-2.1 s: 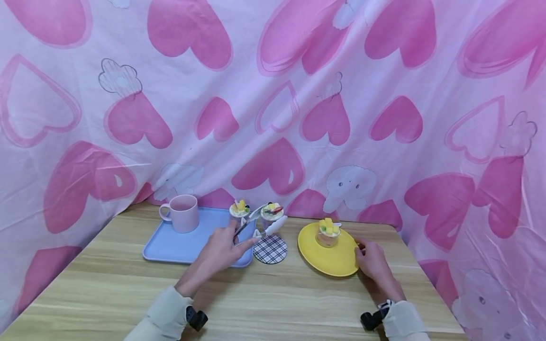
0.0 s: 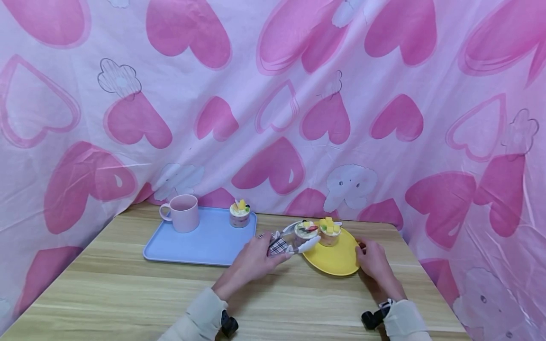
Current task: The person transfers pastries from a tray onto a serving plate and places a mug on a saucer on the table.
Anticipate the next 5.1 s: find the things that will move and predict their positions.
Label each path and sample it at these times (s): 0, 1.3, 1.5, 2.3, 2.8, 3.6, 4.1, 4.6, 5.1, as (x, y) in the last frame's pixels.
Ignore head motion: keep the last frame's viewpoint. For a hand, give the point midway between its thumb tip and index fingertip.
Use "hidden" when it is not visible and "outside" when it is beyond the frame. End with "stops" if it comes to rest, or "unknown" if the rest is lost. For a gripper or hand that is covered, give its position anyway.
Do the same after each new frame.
metal tongs with white tips: (288, 244) (295, 251) (295, 253) (288, 254) (289, 256) (299, 259) (290, 254) (285, 248) (274, 240)
cup pastry with strawberry topping: (306, 234) (317, 240) (319, 242) (320, 243) (325, 246) (334, 250) stops
left hand: (283, 251) (291, 262) (291, 264) (284, 264) (285, 266) (294, 271) (288, 264) (284, 254) (271, 247)

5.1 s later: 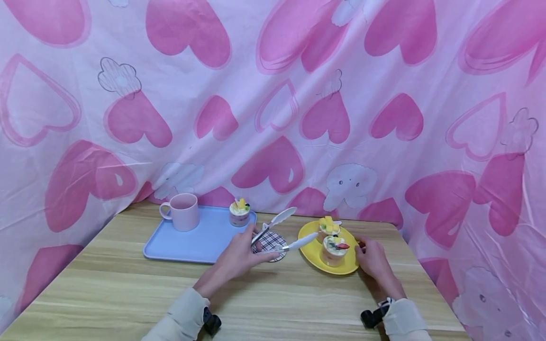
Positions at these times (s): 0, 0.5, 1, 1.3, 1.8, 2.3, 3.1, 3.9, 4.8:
metal tongs with white tips: (274, 239) (261, 237) (257, 236) (252, 234) (241, 226) (230, 219) (224, 222) stops
left hand: (270, 246) (259, 247) (255, 246) (251, 239) (240, 232) (227, 226) (221, 231) (220, 238) (219, 239)

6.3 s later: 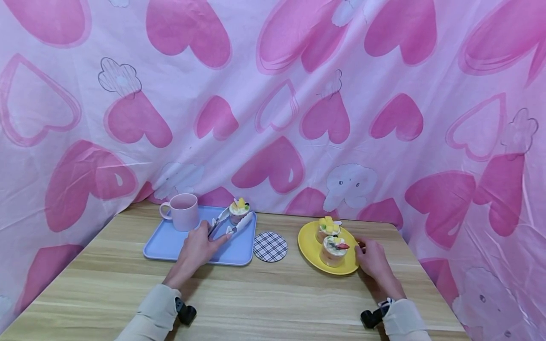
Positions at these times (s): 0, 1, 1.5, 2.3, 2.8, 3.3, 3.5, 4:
metal tongs with white tips: (224, 225) (224, 224) (226, 223) (234, 226) (239, 229) (245, 231) (247, 232) (255, 234)
cup pastry with mango topping: (240, 212) (241, 210) (244, 210) (252, 212) (258, 214) (265, 216) (267, 217) (274, 220)
left hand: (219, 236) (221, 234) (223, 232) (232, 235) (238, 236) (244, 239) (245, 240) (251, 243)

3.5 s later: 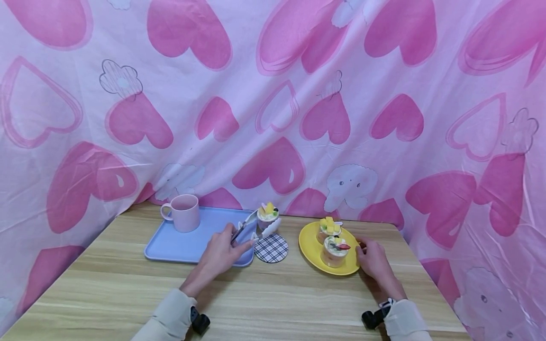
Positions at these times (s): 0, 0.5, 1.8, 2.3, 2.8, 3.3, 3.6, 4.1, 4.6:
metal tongs with white tips: (248, 233) (256, 234) (275, 239) (282, 240) (288, 242) (290, 244) (290, 245) (288, 246) (285, 247)
cup pastry with mango topping: (268, 218) (275, 220) (294, 228) (302, 229) (309, 231) (312, 234) stops
left hand: (246, 241) (252, 243) (273, 246) (280, 248) (287, 250) (289, 253) (288, 254) (285, 257) (284, 256)

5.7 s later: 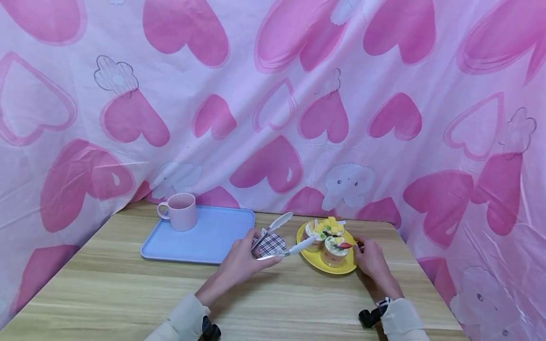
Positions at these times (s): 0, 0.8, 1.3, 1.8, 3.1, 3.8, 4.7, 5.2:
metal tongs with white tips: (275, 243) (248, 242) (240, 241) (224, 243) (205, 252) (194, 263) stops
left hand: (272, 249) (246, 248) (239, 247) (221, 251) (202, 261) (195, 269) (182, 245) (172, 226)
right hand: (357, 244) (357, 244) (357, 244) (356, 244) (356, 243) (357, 244) (358, 236) (350, 218)

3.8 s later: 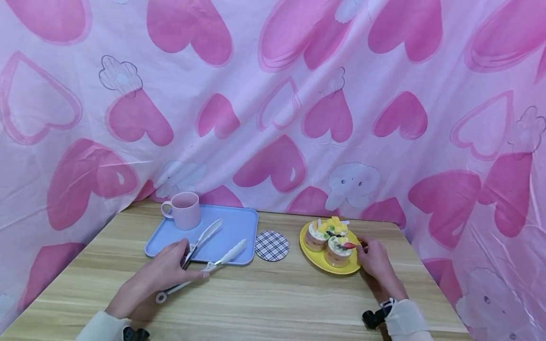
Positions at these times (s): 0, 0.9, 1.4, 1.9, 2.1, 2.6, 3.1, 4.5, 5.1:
left hand: (198, 268) (185, 244) (175, 225) (167, 215) (165, 212) (163, 209) (172, 215) (169, 207) (162, 211)
right hand: (360, 244) (362, 236) (354, 218) (326, 214) (310, 218) (282, 237) (276, 244) stops

